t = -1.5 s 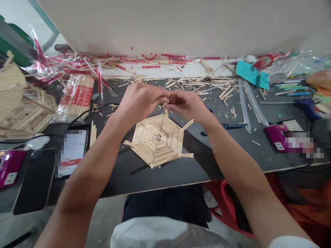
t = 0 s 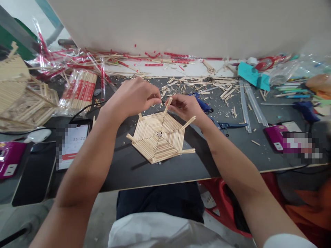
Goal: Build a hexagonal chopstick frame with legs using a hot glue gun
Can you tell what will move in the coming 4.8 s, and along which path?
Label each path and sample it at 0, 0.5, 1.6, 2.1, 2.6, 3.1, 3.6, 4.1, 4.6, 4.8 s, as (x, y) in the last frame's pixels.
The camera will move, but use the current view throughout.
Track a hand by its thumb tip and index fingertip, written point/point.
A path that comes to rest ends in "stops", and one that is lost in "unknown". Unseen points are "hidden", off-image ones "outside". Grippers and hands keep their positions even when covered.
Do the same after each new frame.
left hand: (159, 100)/(159, 101) (162, 101)/(170, 99) (163, 98)/(170, 94) (159, 96)/(161, 96) (165, 100)/(168, 101) (163, 101)/(169, 101) (165, 102)/(168, 103) (152, 89)/(154, 91) (160, 96)/(163, 96) (164, 99)/(169, 99)
right hand: (166, 108)/(168, 108) (167, 109)/(166, 107) (169, 107)/(169, 104) (167, 108)/(167, 107) (167, 107)/(168, 109) (165, 108)/(170, 111) (167, 109)/(169, 110) (174, 99)/(171, 102) (166, 106)/(167, 106) (165, 107)/(166, 107)

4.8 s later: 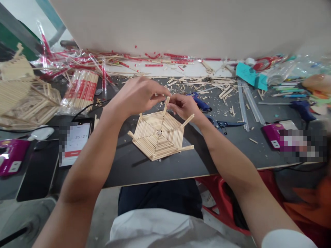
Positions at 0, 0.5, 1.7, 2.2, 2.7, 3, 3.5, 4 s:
left hand: (164, 98)/(169, 98) (165, 101)/(168, 103) (154, 90)/(156, 91) (144, 90)/(145, 91) (144, 111)/(143, 113) (145, 120)/(144, 118) (147, 113)/(147, 114) (147, 113)/(146, 113)
right hand: (165, 106)/(166, 106) (166, 106)/(166, 107) (170, 103)/(170, 100) (167, 106)/(167, 104) (165, 107)/(167, 108) (165, 107)/(167, 105) (168, 107)/(169, 105) (169, 108)/(170, 110)

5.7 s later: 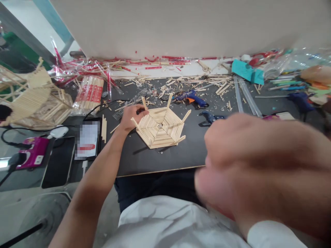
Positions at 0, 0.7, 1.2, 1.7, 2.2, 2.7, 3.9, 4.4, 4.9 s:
right hand: (178, 169)/(186, 181) (170, 102)/(171, 98) (166, 106)/(168, 108) (168, 108)/(169, 105) (174, 101)/(179, 107) (171, 110)/(171, 106) (168, 108)/(169, 108) stops

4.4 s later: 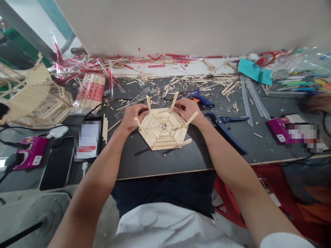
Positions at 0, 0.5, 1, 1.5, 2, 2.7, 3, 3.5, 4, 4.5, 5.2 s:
left hand: (148, 112)/(150, 110) (148, 112)/(150, 110) (148, 112)/(149, 110) (139, 111)/(142, 109) (119, 99)/(122, 105) (135, 107)/(134, 107) (138, 111)/(136, 113) (140, 112)/(139, 114) (138, 113)/(140, 112) (137, 127)/(136, 125) (142, 135)/(138, 128)
right hand: (170, 107)/(171, 109) (171, 108)/(171, 109) (181, 100)/(180, 102) (185, 105)/(179, 104) (185, 103)/(179, 103) (185, 101)/(180, 99) (182, 102)/(183, 101) (181, 104)/(180, 103) (182, 104)/(180, 105) (188, 118)/(187, 117) (174, 116)/(185, 121)

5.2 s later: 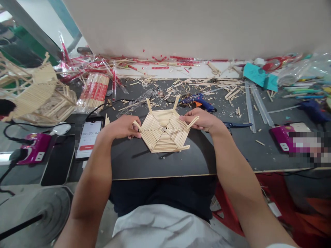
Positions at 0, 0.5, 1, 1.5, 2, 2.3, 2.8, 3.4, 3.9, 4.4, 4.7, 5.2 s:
hexagonal chopstick frame: (164, 130) (165, 128) (167, 125) (159, 113) (141, 93) (151, 105) (158, 127) (162, 130) (162, 124) (161, 108) (162, 102) (161, 101)
short chopstick leg: (176, 103) (177, 99) (182, 98) (168, 71) (131, 62) (147, 82) (156, 93) (157, 102) (156, 97) (153, 83) (152, 77) (152, 77)
blue hot glue gun with orange trigger: (201, 101) (201, 101) (201, 101) (201, 101) (200, 101) (207, 97) (210, 95) stops
left hand: (142, 136)/(138, 129) (143, 134)/(139, 130) (152, 123)/(150, 122) (143, 109)/(143, 111) (124, 98)/(125, 92) (134, 108)/(134, 102) (146, 131)/(147, 124) (138, 140)/(136, 138) (147, 143)/(138, 129) (151, 126)/(142, 118) (153, 120)/(145, 112) (151, 118)/(146, 112)
right hand: (175, 119)/(186, 124) (176, 118)/(182, 120) (181, 111)/(184, 115) (191, 102)/(188, 110) (201, 108)/(203, 102) (209, 104)/(211, 101) (202, 103)/(201, 100) (176, 154)/(184, 137) (169, 146)/(186, 126) (171, 125)/(175, 114) (170, 115)/(173, 110) (172, 115)/(176, 108)

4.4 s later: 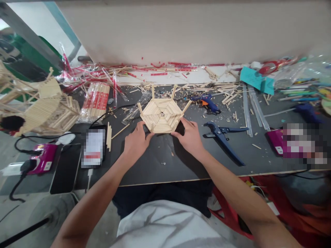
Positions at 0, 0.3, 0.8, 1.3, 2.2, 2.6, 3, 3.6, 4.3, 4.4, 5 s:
hexagonal chopstick frame: (161, 115) (162, 110) (161, 108) (161, 108) (162, 112) (162, 123) (162, 117) (161, 110) stops
short chopstick leg: (153, 92) (152, 87) (152, 86) (153, 85) (151, 91) (150, 100) (152, 95) (151, 87) stops
left hand: (152, 133)/(143, 125) (154, 127)/(146, 119) (152, 125)/(147, 119) (149, 125)/(146, 119) (149, 125)/(143, 112) (146, 135)/(139, 121) (145, 126)/(140, 114) (142, 116)/(139, 107) (125, 137)/(122, 136) (123, 141)/(121, 141) (120, 133)/(119, 134)
right hand: (171, 131)/(175, 120) (170, 122)/(173, 116) (172, 121)/(175, 114) (197, 110)/(196, 105) (173, 129)/(180, 104) (174, 141)/(180, 115) (173, 134)/(179, 110) (171, 126)/(178, 101) (184, 119)/(185, 120) (185, 120)/(186, 121) (179, 123)/(181, 124)

